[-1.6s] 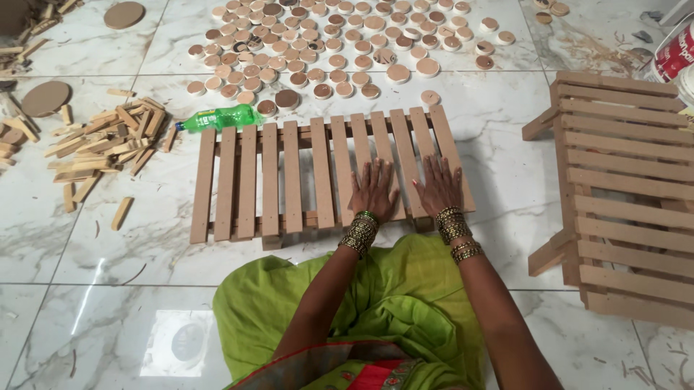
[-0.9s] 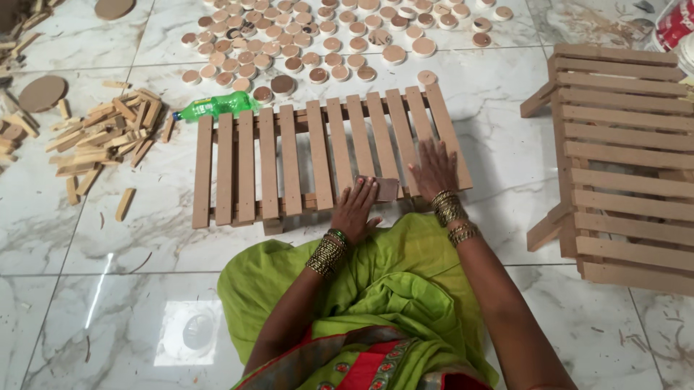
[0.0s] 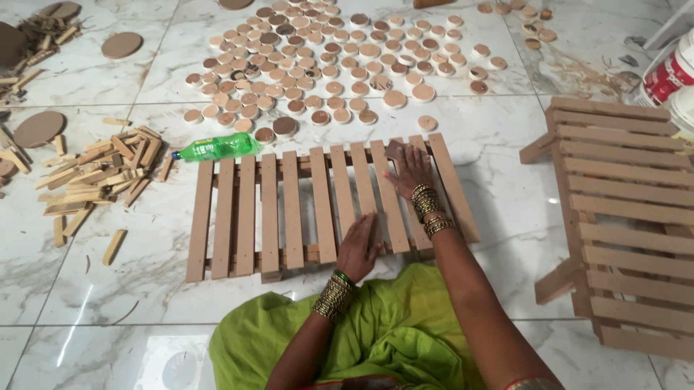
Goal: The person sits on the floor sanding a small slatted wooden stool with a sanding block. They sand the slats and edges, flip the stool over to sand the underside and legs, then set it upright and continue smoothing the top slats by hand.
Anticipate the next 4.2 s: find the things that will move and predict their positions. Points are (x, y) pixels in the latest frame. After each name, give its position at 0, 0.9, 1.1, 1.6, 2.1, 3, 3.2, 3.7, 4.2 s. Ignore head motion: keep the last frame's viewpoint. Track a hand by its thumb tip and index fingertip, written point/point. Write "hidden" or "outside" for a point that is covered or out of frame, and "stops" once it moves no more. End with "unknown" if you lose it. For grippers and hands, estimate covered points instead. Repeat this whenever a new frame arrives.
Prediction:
small brown sanding block: (396, 151) (430, 179) (442, 207) (443, 198) (427, 138) (462, 223) (467, 216) (439, 155) (445, 174)
left hand: (378, 241)/(371, 210) (393, 235)/(377, 204) (392, 238)/(378, 206) (388, 245)/(377, 216) (388, 245)/(380, 215) (384, 234)/(373, 204) (349, 218)/(332, 192) stops
right hand: (375, 168)/(397, 135) (409, 202)/(431, 164) (425, 232)/(446, 195) (429, 222)/(447, 188) (407, 147)/(428, 123) (458, 234)/(466, 218) (456, 226)/(470, 203) (431, 158)/(437, 128) (437, 175)/(445, 148)

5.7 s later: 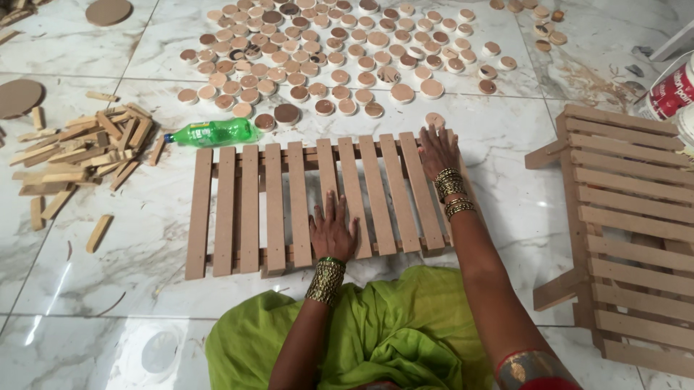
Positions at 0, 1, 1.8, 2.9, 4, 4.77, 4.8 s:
small brown sanding block: hidden (435, 172) (423, 209) (422, 205) (409, 147) hidden hidden
right hand: (413, 139)/(418, 113) (430, 181)/(438, 157) (423, 219)/(432, 200) (411, 217)/(415, 189) (396, 152)/(397, 124) (417, 260)/(418, 220) (421, 261)/(418, 222)

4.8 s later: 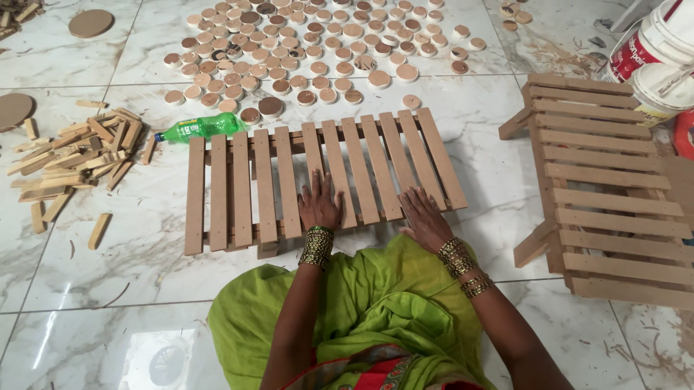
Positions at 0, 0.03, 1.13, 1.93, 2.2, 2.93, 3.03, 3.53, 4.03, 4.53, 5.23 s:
small brown sanding block: hidden hidden (376, 169) (368, 144) (388, 173) (363, 195) (361, 186) (344, 130) (358, 153) (374, 208) (339, 159)
left hand: (342, 188)/(327, 166) (342, 188)/(327, 166) (342, 187)/(327, 166) (342, 187)/(328, 165) (342, 187)/(327, 165) (339, 187)/(328, 167) (339, 188)/(329, 168) (340, 188)/(329, 166) (340, 187)/(329, 166) (333, 188)/(303, 162) (324, 191)/(303, 166)
right hand: (401, 226)/(399, 189) (405, 227)/(399, 191) (376, 175)/(367, 158) (364, 145)/(352, 128) (391, 185)/(382, 162) (367, 208)/(354, 190) (365, 199)/(351, 181) (338, 133)/(326, 118) (359, 161)/(347, 144) (389, 219)/(367, 203) (349, 167)/(330, 143)

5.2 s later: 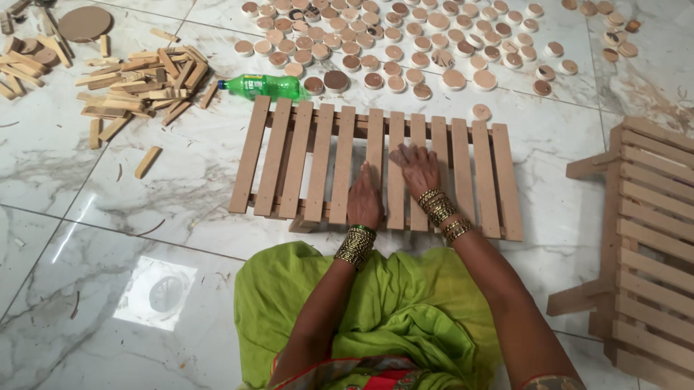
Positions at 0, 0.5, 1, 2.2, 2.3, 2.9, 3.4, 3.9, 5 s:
small brown sanding block: (400, 156) (391, 132) (397, 183) (410, 208) (410, 202) (408, 137) (406, 146) (408, 199) (399, 129)
slatted wooden stool: (375, 168) (375, 168) (375, 168) (382, 180) stops
left hand: (376, 185)/(363, 154) (378, 183)/(364, 153) (376, 178)/(364, 150) (358, 189)/(334, 161) (355, 190)/(337, 163) (356, 194)/(340, 167) (359, 191)/(341, 164) (360, 188)/(343, 158) (359, 195)/(343, 166)
right hand: (408, 168)/(396, 138) (389, 138)/(383, 114) (398, 190)/(394, 167) (404, 218)/(418, 191) (402, 211)/(417, 185) (397, 144)/(412, 118) (404, 159)/(406, 133) (409, 213)/(408, 181) (399, 134)/(400, 115)

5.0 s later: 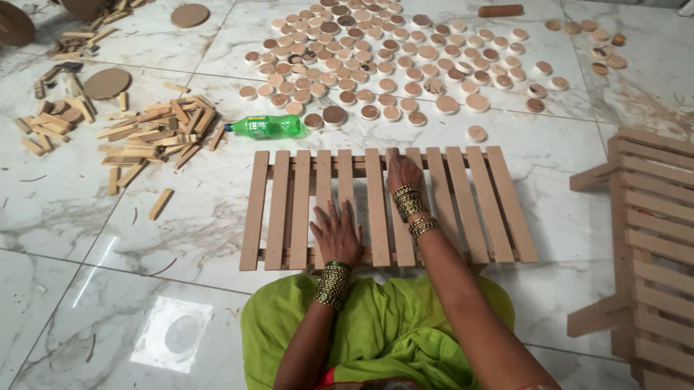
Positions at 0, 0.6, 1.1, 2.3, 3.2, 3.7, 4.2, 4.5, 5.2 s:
small brown sanding block: (394, 157) (400, 206) (395, 196) (399, 216) (433, 212) (428, 179) (427, 215) (417, 227) (416, 219)
right hand: (394, 162)/(393, 144) (396, 216)/(399, 193) (391, 207)/(393, 182) (389, 224)/(398, 200) (428, 219)/(436, 198) (424, 176)/(432, 153) (423, 220)/(430, 196) (412, 235)/(415, 213) (410, 240)/(414, 210)

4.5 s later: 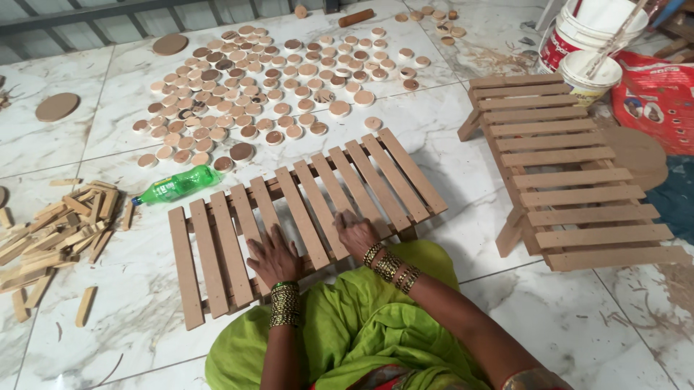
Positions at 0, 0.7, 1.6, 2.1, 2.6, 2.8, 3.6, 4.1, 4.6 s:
small brown sanding block: (343, 220) (342, 214) (324, 188) (341, 229) (352, 224) (343, 211) (331, 192) (348, 221) (299, 216)
right hand: (342, 229)/(337, 208) (344, 234)/(336, 207) (330, 198)/(315, 176) (352, 236)/(335, 226) (352, 235)/(350, 214) (341, 218)/(337, 199) (327, 199)/(320, 178) (347, 228)/(348, 209) (290, 222)/(287, 206)

